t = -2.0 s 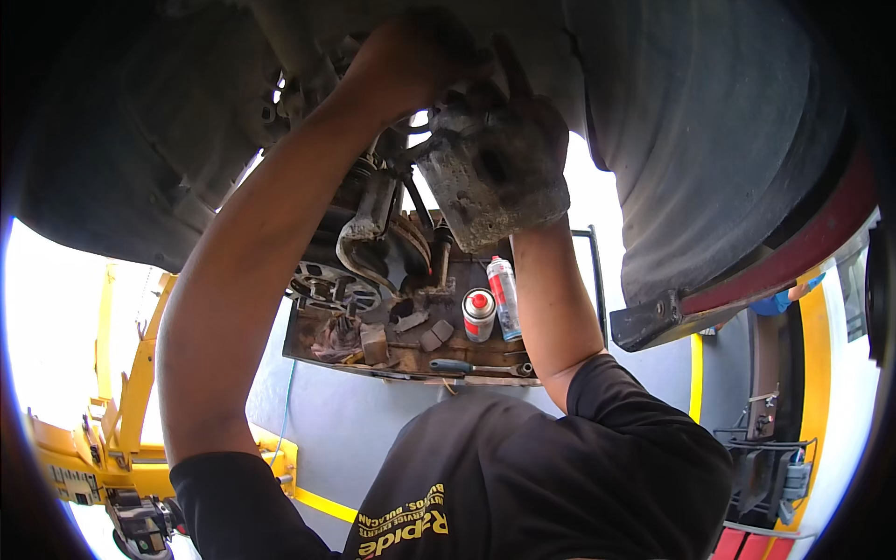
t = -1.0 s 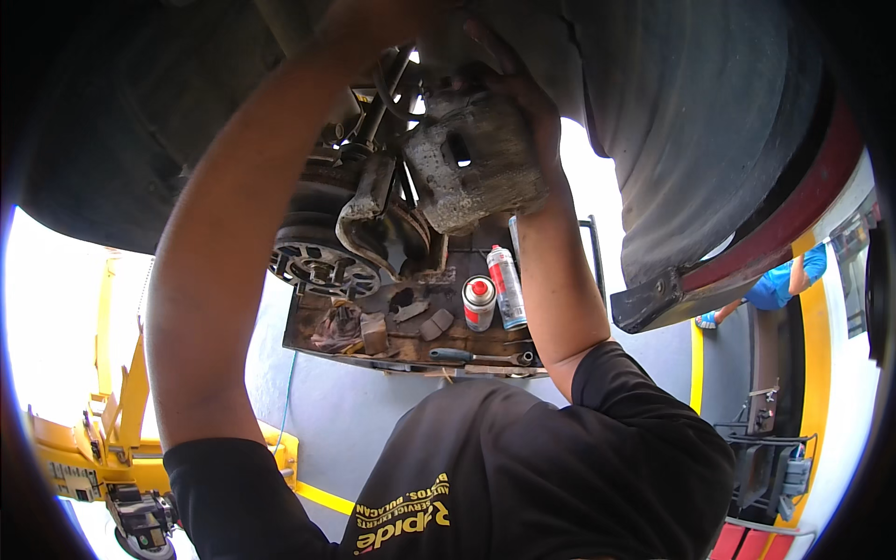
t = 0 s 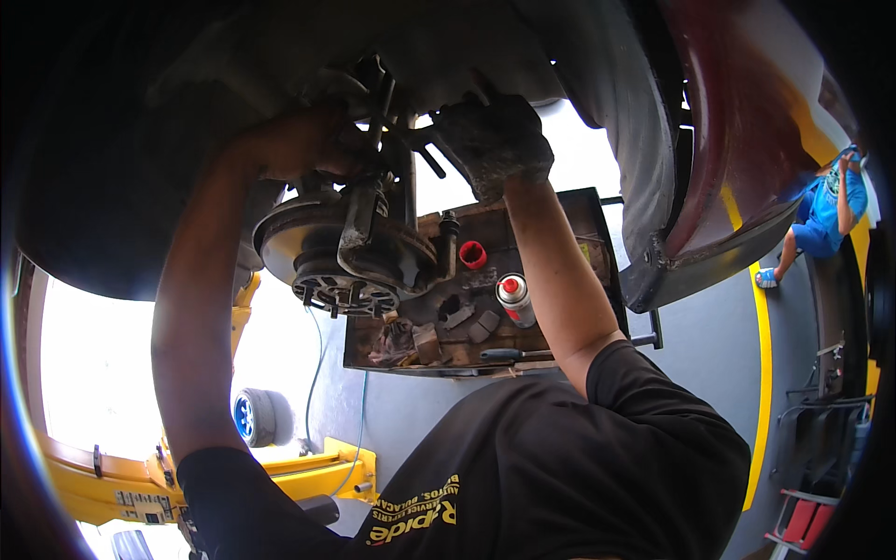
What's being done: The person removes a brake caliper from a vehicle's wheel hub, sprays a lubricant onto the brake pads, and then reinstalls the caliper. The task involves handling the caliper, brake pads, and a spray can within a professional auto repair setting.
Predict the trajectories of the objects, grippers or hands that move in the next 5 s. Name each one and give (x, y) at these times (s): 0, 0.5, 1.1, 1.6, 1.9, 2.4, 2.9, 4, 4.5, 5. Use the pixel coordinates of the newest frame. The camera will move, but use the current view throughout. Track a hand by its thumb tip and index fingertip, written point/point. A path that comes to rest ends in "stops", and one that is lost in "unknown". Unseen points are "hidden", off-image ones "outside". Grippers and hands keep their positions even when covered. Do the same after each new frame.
grey metal brake caliper: (490, 143) (482, 149) (481, 155) (482, 159) (480, 157) (483, 162) stops
left hand: (354, 171)/(365, 120) (351, 178)/(356, 160) (343, 175)/(359, 155) (342, 178)/(353, 155) (345, 171)/(354, 154) (356, 167)/(366, 159) (354, 168)/(364, 155) (355, 175)/(370, 153) (355, 168)/(364, 150) (361, 170)/(371, 157)
right hand: (455, 116)/(458, 105) (497, 117)/(478, 98) (492, 118)/(478, 106) (477, 134)/(467, 104) (469, 123)/(462, 98) (490, 129)/(483, 98) (507, 122)/(486, 98) (460, 122)/(465, 99) (473, 126)/(469, 99) (478, 125)/(474, 101)

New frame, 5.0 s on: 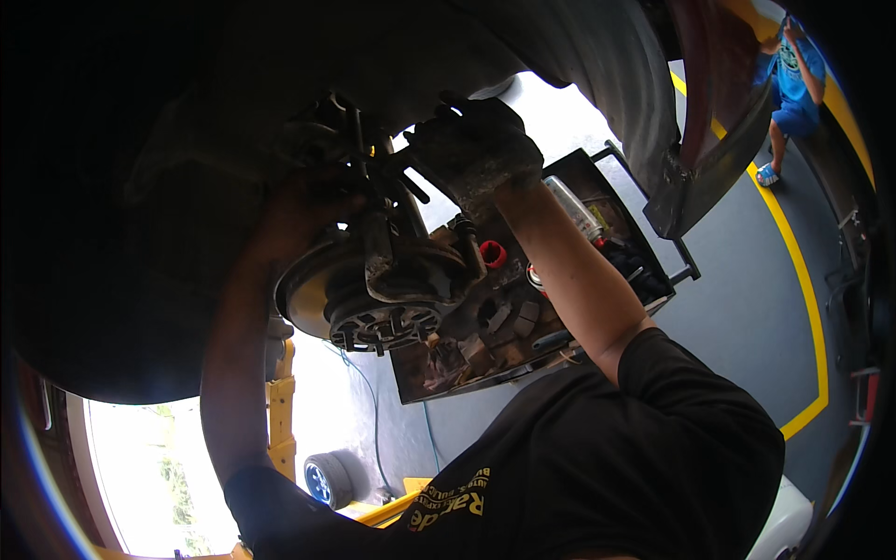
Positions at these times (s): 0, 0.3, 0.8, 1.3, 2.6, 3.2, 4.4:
grey metal brake caliper: (475, 154) (475, 153) (481, 146) (482, 149) (470, 147) (499, 121) (486, 108)
left hand: (360, 203)/(364, 188) (361, 204)/(370, 183) (364, 184)/(374, 168) (369, 180)/(371, 174) (376, 193)/(375, 165) (373, 180)/(388, 165) (373, 200)/(380, 181)
right hand: (455, 124)/(442, 103) (474, 118)/(448, 102) (444, 137)/(445, 119) (447, 133)/(454, 109) (449, 132)/(447, 108) (443, 128)/(452, 98) (443, 89)/(441, 76)

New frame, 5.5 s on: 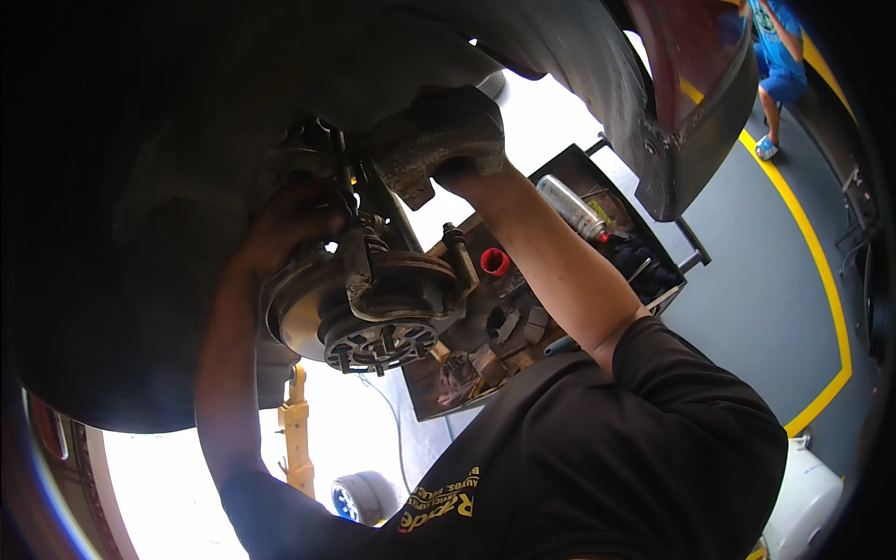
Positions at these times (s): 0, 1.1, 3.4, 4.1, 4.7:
grey metal brake caliper: (431, 143) (430, 171) (436, 184) (433, 174) (434, 182)
left hand: (340, 221)/(342, 203) (312, 228)/(326, 211) (312, 234)/(314, 182) (326, 232)/(330, 196) (321, 236)/(331, 195)
right hand: (417, 148)/(416, 110) (413, 182)/(444, 127) (414, 179)/(429, 144) (410, 179)/(425, 128) (408, 182)/(426, 130)

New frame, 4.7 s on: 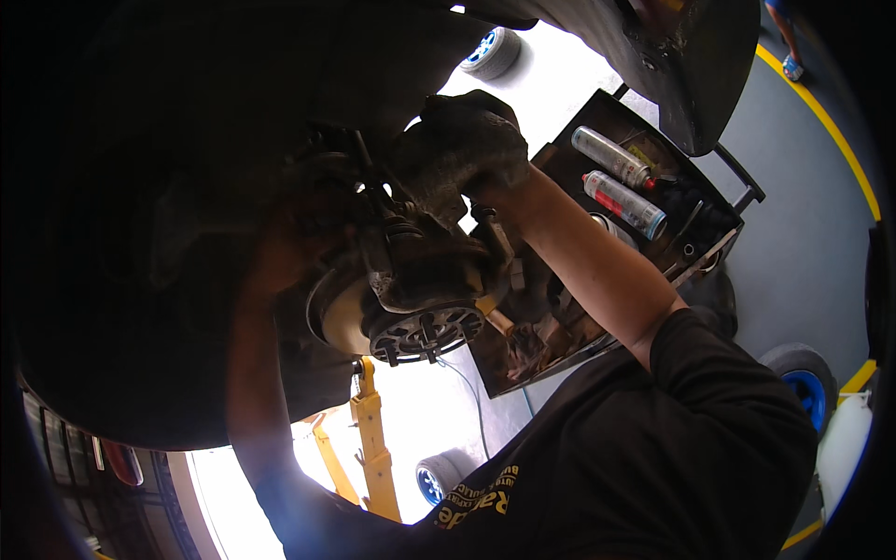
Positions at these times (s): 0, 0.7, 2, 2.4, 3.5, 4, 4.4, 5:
left hand: (348, 236)/(349, 194) (355, 226)/(358, 182) (357, 220)/(356, 188) (347, 228)/(344, 200) (350, 218)/(352, 191) (355, 218)/(356, 195) (363, 213)/(366, 192) (360, 204)/(364, 188)
right hand: (426, 163)/(432, 107) (427, 162)/(429, 116) (433, 158)/(433, 116) (429, 165)/(432, 116) (436, 161)/(434, 119) (440, 161)/(435, 121) (438, 175)/(433, 126) (443, 166)/(439, 129)

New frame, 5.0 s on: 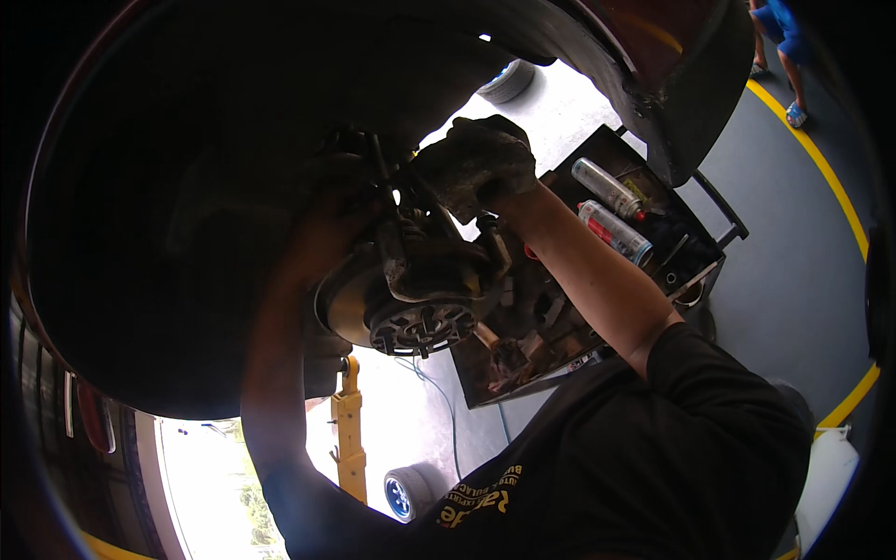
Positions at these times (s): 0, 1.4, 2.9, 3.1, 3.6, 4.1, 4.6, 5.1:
grey metal brake caliper: (472, 168) (486, 143) (483, 163) (475, 157) (495, 152) (479, 145) (481, 143) (479, 153)
left hand: (378, 203)/(382, 189) (393, 190)/(405, 189) (541, 143)/(502, 137) (521, 139)/(470, 149) (500, 134)/(465, 142) (530, 140)/(474, 154) (530, 141)/(496, 145) (533, 157)/(456, 160)
right hand: (456, 178)/(457, 145) (445, 160)/(453, 141) (464, 172)/(451, 165) (470, 168)/(458, 161) (554, 224)/(548, 217) (584, 218)/(581, 209) (578, 208)/(577, 198) (488, 109)/(455, 113)

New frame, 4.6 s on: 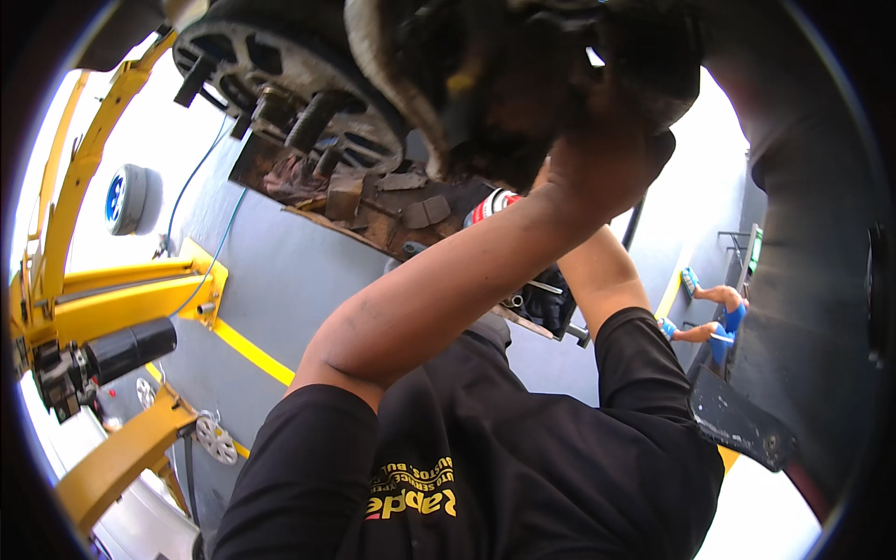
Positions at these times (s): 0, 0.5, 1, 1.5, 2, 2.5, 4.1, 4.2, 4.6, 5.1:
grey metal brake caliper: (637, 59) (630, 60) (655, 56) (646, 54) (657, 64) (657, 59) (645, 66) (644, 66) (654, 63) (662, 59)
left hand: (654, 130)/(640, 81) (632, 133)/(621, 30) (661, 103)/(640, 26) (666, 116)/(641, 42) (672, 135)/(670, 62) (667, 145)/(651, 49) (651, 143)/(618, 31) (649, 142)/(617, 31) (671, 136)/(649, 63) (657, 139)/(649, 68)
right hand: (528, 148)/(536, 142) (766, 155)/(732, 71) (684, 109)/(689, 61) (698, 80)/(708, 44) (713, 92)/(723, 63) (806, 113)/(704, 49) (704, 87)/(719, 56) (716, 92)/(716, 56) (721, 95)/(729, 57) (750, 19)/outside

